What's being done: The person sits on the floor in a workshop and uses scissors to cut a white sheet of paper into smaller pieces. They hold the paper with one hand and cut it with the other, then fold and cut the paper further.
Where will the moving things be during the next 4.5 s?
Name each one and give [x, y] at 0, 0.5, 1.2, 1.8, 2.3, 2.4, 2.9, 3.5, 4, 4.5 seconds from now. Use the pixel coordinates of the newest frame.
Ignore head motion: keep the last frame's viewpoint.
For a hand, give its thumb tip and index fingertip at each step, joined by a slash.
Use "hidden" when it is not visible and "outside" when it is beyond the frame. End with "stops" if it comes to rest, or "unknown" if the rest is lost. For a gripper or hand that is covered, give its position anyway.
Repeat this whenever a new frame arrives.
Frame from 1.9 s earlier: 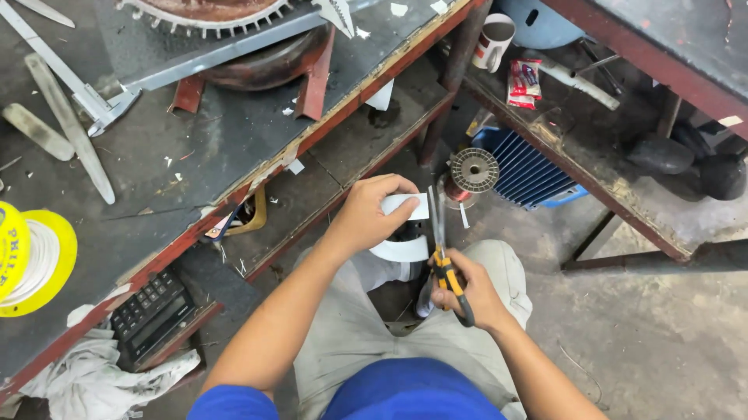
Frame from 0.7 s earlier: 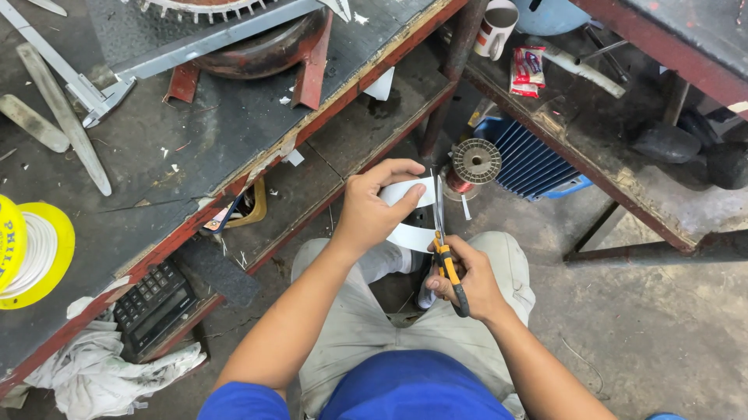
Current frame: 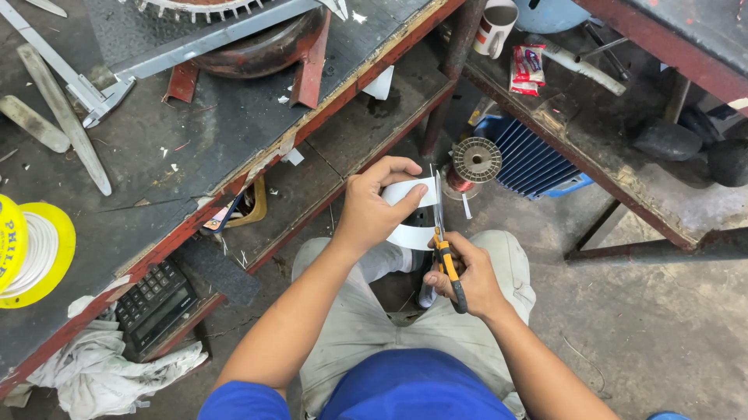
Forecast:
white paper strip: [406, 212] [408, 211] [409, 211] [411, 210] [412, 217] [412, 205] [404, 214] [400, 206] [406, 206] [416, 187]
scissors with orange and black handles: [444, 247] [444, 247] [445, 247] [444, 245] [454, 236] [465, 232] [515, 227] [559, 181] outside outside
left hand: [423, 186]/[419, 173] [426, 185]/[422, 174] [428, 187]/[420, 173] [429, 186]/[422, 172] [424, 185]/[415, 172] [418, 185]/[411, 171] [404, 195]/[395, 175] [391, 191]/[387, 171] [387, 175]/[383, 160] [396, 141]/[390, 131]
right hand: [421, 278]/[429, 250] [420, 277]/[429, 249] [421, 273]/[429, 251] [419, 270]/[429, 250] [428, 261]/[439, 239] [437, 253]/[448, 232] [489, 243]/[504, 223] [557, 217]/[572, 178] outside [410, 245]/[404, 233]

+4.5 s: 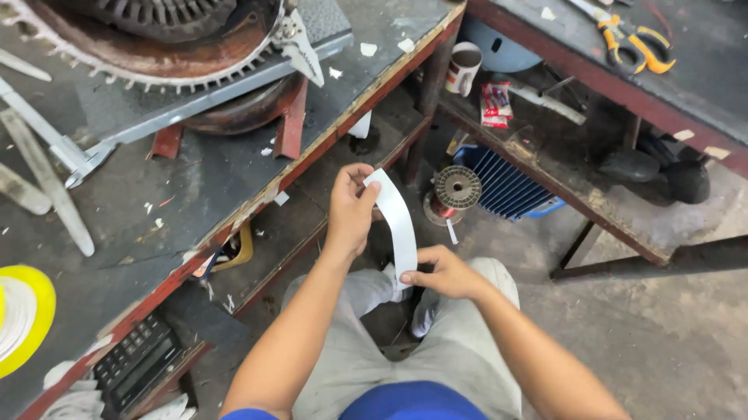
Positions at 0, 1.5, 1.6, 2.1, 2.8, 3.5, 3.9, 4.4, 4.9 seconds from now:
white paper strip: [400, 224] [259, 256] [163, 286] [101, 259] [152, 201] [117, 197] [173, 231] [96, 184] [163, 324]
left hand: [378, 182]/[372, 172] [256, 260]/[257, 246] [139, 288]/[147, 287] [105, 294]/[99, 292] [161, 237]/[148, 240] [130, 250]/[112, 247] [151, 247]/[171, 237] [141, 242]/[142, 243] [132, 256]/[141, 255]
right hand: [398, 282]/[391, 269] [282, 251]/[273, 249] [179, 263]/[176, 265] [147, 259]/[136, 255] [191, 232]/[185, 226] [185, 234]/[185, 237] [181, 233]/[180, 238] [139, 203]/[124, 193] [165, 265]/[163, 251]

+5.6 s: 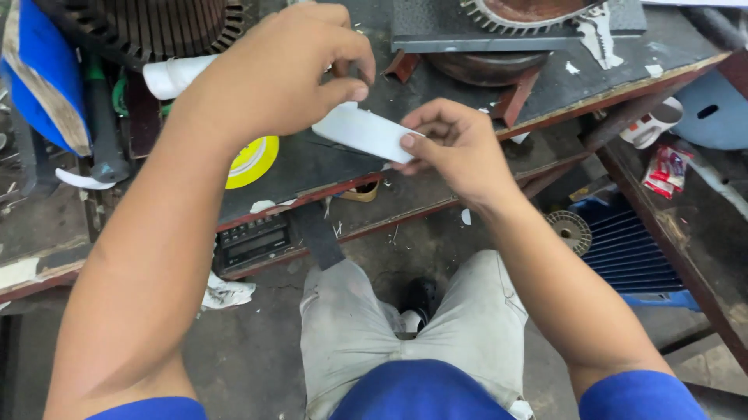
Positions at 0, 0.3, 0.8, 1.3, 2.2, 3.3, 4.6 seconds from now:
white paper strip: [362, 131] [384, 104] [342, 73] [355, 77] [386, 86] [397, 83] [390, 84]
left hand: [353, 90]/[359, 92] [398, 142]/[374, 68] [354, 89]/[326, 18] [366, 156]/[367, 146] [387, 162]/[388, 152] [387, 147]/[391, 145] [386, 139]/[382, 148]
right hand: [400, 140]/[402, 130] [414, 119]/[422, 109] [372, 131]/[367, 119] [386, 144]/[375, 127] [402, 157]/[399, 147] [408, 153]/[403, 142] [404, 143]/[412, 146]

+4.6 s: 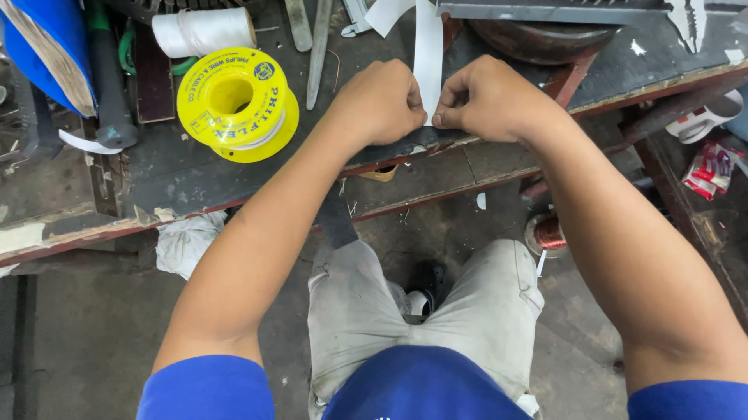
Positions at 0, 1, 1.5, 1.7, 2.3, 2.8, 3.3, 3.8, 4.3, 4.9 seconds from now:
right hand: [435, 122]/[445, 125] [436, 126]/[453, 121] [434, 127]/[451, 123] [434, 125]/[450, 124] [434, 127]/[450, 124] [433, 126]/[451, 125] [431, 127]/[456, 117] [442, 123]/[462, 112] [440, 123]/[451, 120] [434, 125]/[440, 126]

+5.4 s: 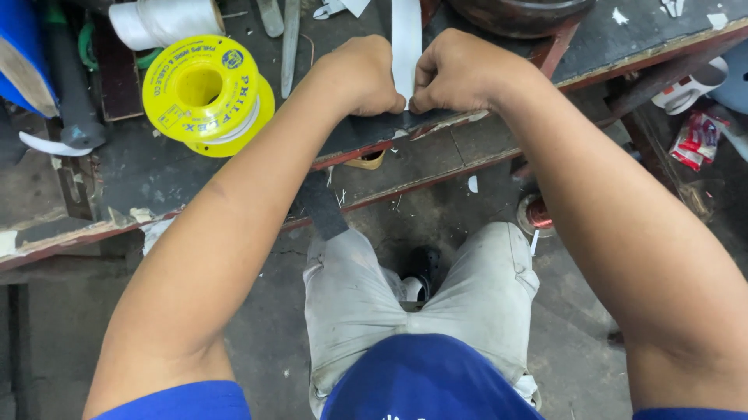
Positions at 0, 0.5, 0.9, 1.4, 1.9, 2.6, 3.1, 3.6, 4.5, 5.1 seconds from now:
white paper strip: [406, 37] [404, 37] [406, 36] [405, 29] [407, 35] [425, 16] outside [520, 158] [414, 262] [464, 283]
left hand: [403, 110]/[389, 88] [394, 106]/[375, 96] [395, 142]/[398, 110] [399, 140]/[396, 119] [399, 140]/[397, 117] [390, 112]/[400, 92] [400, 84]/[407, 71] [446, 227]/[450, 224] [378, 264]/[373, 188] [486, 269]/[495, 274]
right hand: [417, 110]/[426, 106] [413, 110]/[428, 101] [414, 109]/[428, 106] [422, 110]/[421, 111] [435, 104]/[423, 118] [429, 103]/[421, 97] [419, 75]/[416, 68] [465, 216]/[457, 202] [487, 287]/[497, 293] [490, 282]/[489, 280]

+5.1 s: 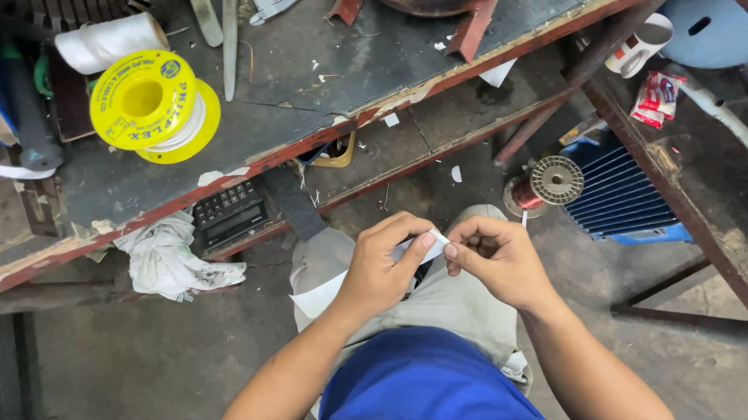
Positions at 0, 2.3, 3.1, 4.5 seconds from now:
white paper strip: [415, 251] [310, 182] [327, 210] [416, 132]
scissors with orange and black handles: hidden hidden [465, 194] [477, 289]
left hand: [433, 234]/[442, 237] [424, 191]/[437, 199] [449, 196]/[454, 183] [390, 213]/[418, 194]
right hand: [447, 250]/[446, 249] [716, 203]/[718, 157] [429, 229]/[440, 209] [478, 332]/[463, 294]

